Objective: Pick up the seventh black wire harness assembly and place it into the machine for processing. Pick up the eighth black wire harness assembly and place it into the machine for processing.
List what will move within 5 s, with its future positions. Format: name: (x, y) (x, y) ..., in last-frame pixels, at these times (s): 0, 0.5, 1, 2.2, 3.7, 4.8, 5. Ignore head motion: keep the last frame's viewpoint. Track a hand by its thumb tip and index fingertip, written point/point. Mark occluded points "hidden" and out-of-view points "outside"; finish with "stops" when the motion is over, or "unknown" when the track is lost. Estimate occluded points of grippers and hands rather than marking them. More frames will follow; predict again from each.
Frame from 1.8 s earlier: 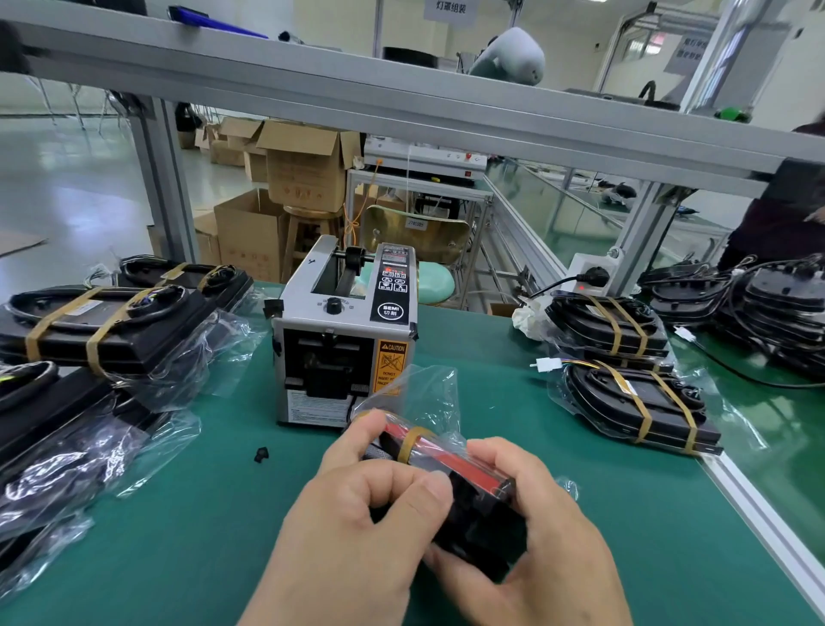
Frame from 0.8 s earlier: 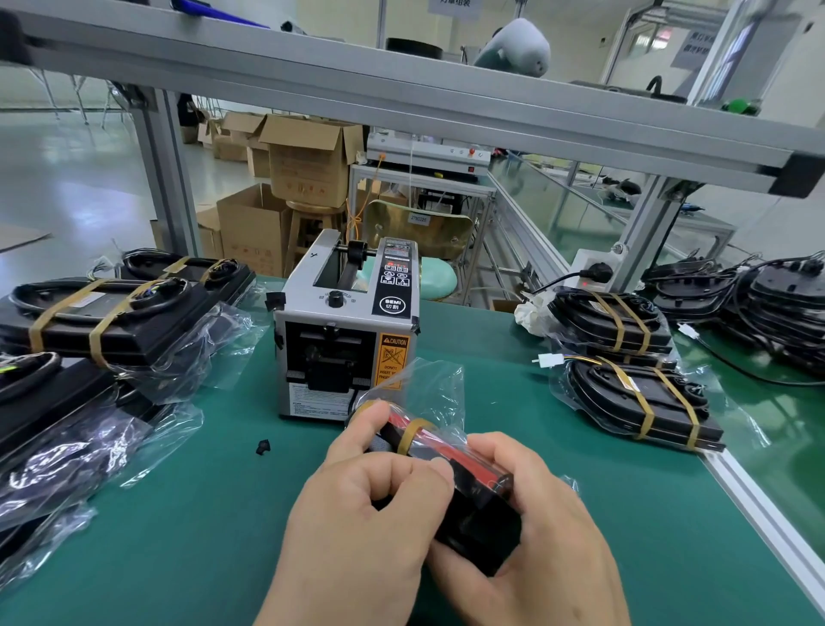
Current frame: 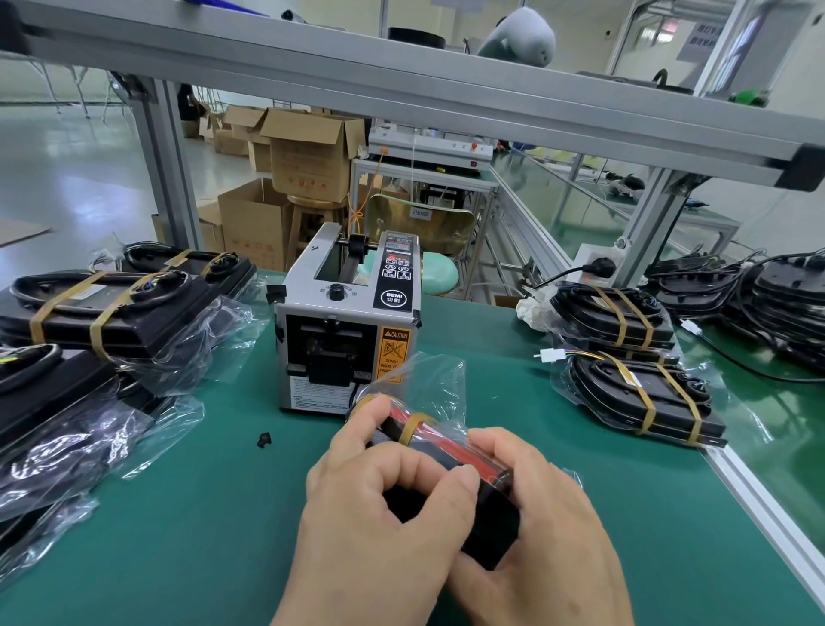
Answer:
black tail lamp assembly with wire harness and tan bands: (458, 478) (451, 483) (465, 508) (342, 378) hidden (155, 254) (155, 254)
left hand: (477, 487)/(471, 484) (402, 427)/(398, 418) (394, 398)/(415, 406) (282, 366)/(293, 321) unknown
right hand: (435, 540)/(455, 423) (415, 583)/(456, 426) (605, 611)/(550, 434) (650, 461)/(536, 365) unknown

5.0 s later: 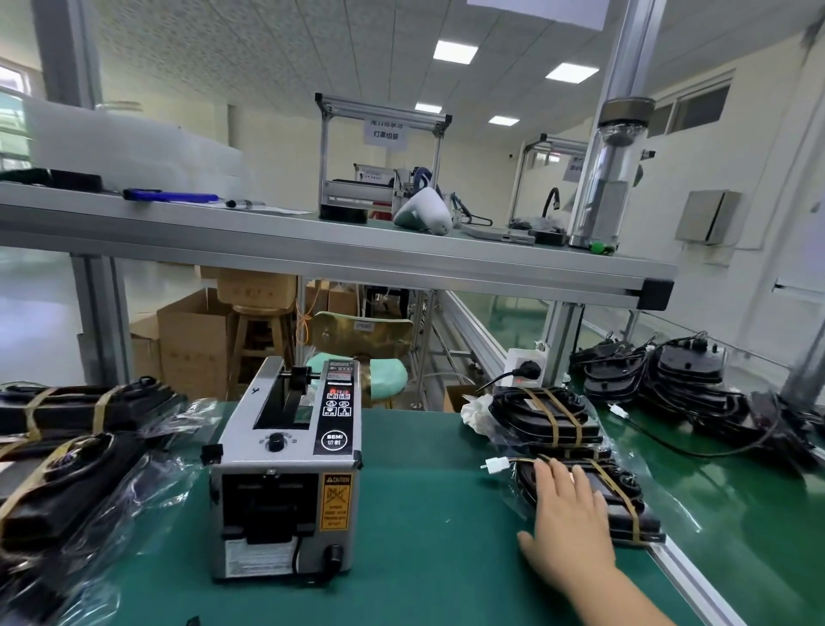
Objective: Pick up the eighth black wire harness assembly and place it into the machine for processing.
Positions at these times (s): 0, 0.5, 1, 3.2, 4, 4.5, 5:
black tail lamp assembly with wire harness and tan bands: (593, 499) hidden hidden hidden hidden hidden (425, 602)

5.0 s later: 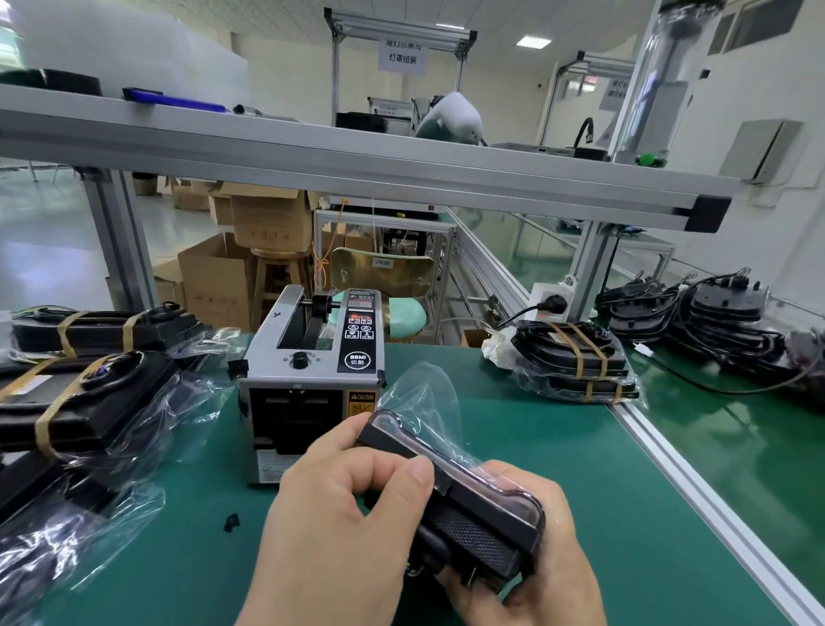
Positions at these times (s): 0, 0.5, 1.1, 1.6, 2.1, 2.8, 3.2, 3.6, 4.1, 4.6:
black tail lamp assembly with wire harness and tan bands: (454, 501) (460, 497) (460, 500) (462, 493) (446, 501) (430, 500) (425, 502) (421, 506) stops
left hand: (431, 465)/(446, 489) (441, 467)/(451, 488) (444, 478)/(446, 483) (412, 420)/(374, 385) (443, 481)/(455, 428) (313, 449)/(327, 444) (317, 450)/(333, 451) (297, 430)/(303, 439) (293, 404)/(301, 414) (303, 411)/(312, 417)
right hand: (450, 553)/(475, 463) (438, 574)/(467, 494) (435, 579)/(463, 484) (444, 567)/(479, 479) (427, 568)/(440, 441) (419, 527)/(428, 404) (418, 520)/(391, 422) (426, 531)/(394, 430) (426, 535)/(394, 433) (423, 537)/(390, 437)

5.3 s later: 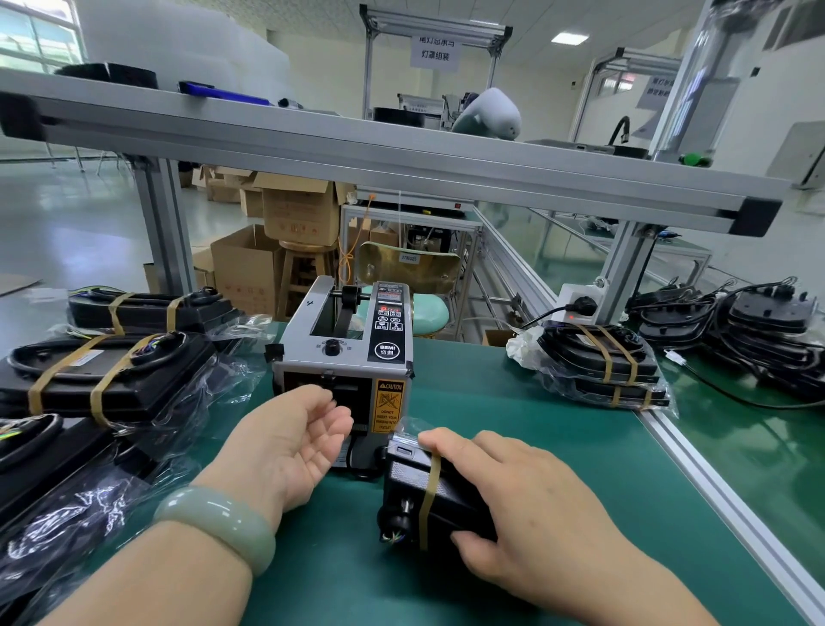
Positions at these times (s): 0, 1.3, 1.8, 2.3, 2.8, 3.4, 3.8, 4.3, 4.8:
left hand: (336, 394)/(341, 403) (276, 345)/(277, 370) (314, 408)/(308, 427) (323, 393)/(324, 402) (322, 401)/(325, 412) (322, 401)/(332, 406) (355, 430)/(363, 464) (387, 453)/(399, 475) (390, 448)/(400, 467)
right hand: (448, 529)/(420, 427) (449, 535)/(421, 431) (451, 535)/(419, 432) (448, 534)/(420, 431) (448, 532)/(420, 427) (450, 538)/(416, 433) (454, 551)/(416, 448) (439, 542)/(412, 442) (446, 558)/(409, 451)

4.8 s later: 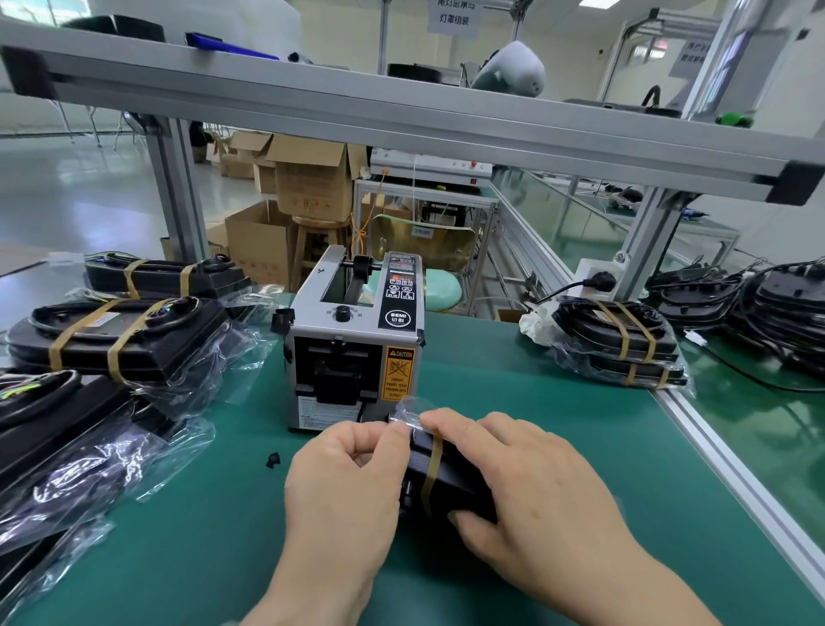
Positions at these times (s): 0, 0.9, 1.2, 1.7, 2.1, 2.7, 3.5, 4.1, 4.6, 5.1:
black tail lamp assembly with wire harness and tan bands: (443, 472) (445, 471) (445, 469) (478, 464) (463, 461) (499, 451) (501, 458) (471, 477) stops
left hand: (399, 413)/(409, 432) (371, 400)/(382, 421) (397, 395)/(427, 406) (397, 393)/(424, 402) (367, 404)/(398, 399) (323, 365)/(327, 377) (341, 372)/(344, 384) (444, 451)/(464, 465) (453, 446)/(470, 463) (452, 441)/(470, 455)
right hand: (453, 521)/(418, 417) (453, 506)/(426, 423) (451, 496)/(444, 432) (514, 512)/(522, 429) (493, 536)/(508, 413) (517, 517)/(522, 419) (514, 518)/(520, 427) (469, 524)/(480, 436) stops

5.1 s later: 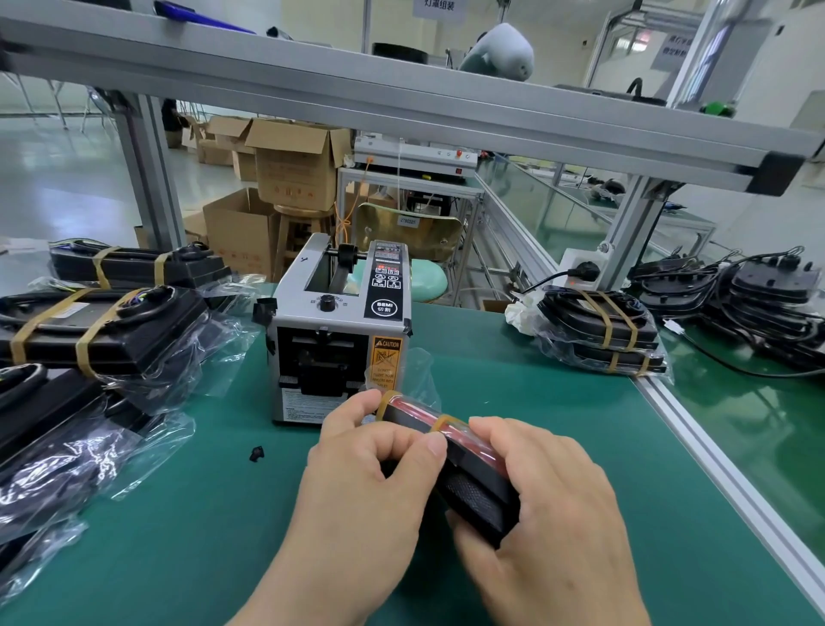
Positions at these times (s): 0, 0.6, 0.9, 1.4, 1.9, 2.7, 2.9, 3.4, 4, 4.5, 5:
black tail lamp assembly with wire harness and tan bands: (460, 465) (461, 465) (463, 467) (490, 451) (471, 448) (479, 459) (483, 455) (485, 457) stops
left hand: (441, 432)/(459, 445) (449, 435)/(458, 434) (451, 439)/(416, 438) (473, 478)/(502, 378) (415, 466)/(428, 403) (324, 355)/(327, 367) (319, 351)/(327, 364) (318, 349)/(319, 358) (321, 353)/(329, 358) (317, 354)/(324, 362) (423, 415)/(416, 425)
right hand: (455, 517)/(463, 426) (453, 517)/(464, 426) (460, 514)/(465, 428) (472, 488)/(481, 345) (473, 500)/(468, 380) (467, 491)/(492, 418) (467, 488)/(495, 409) (465, 487)/(500, 412) (468, 486)/(501, 418) (468, 497)/(502, 423) (467, 489)/(501, 422)

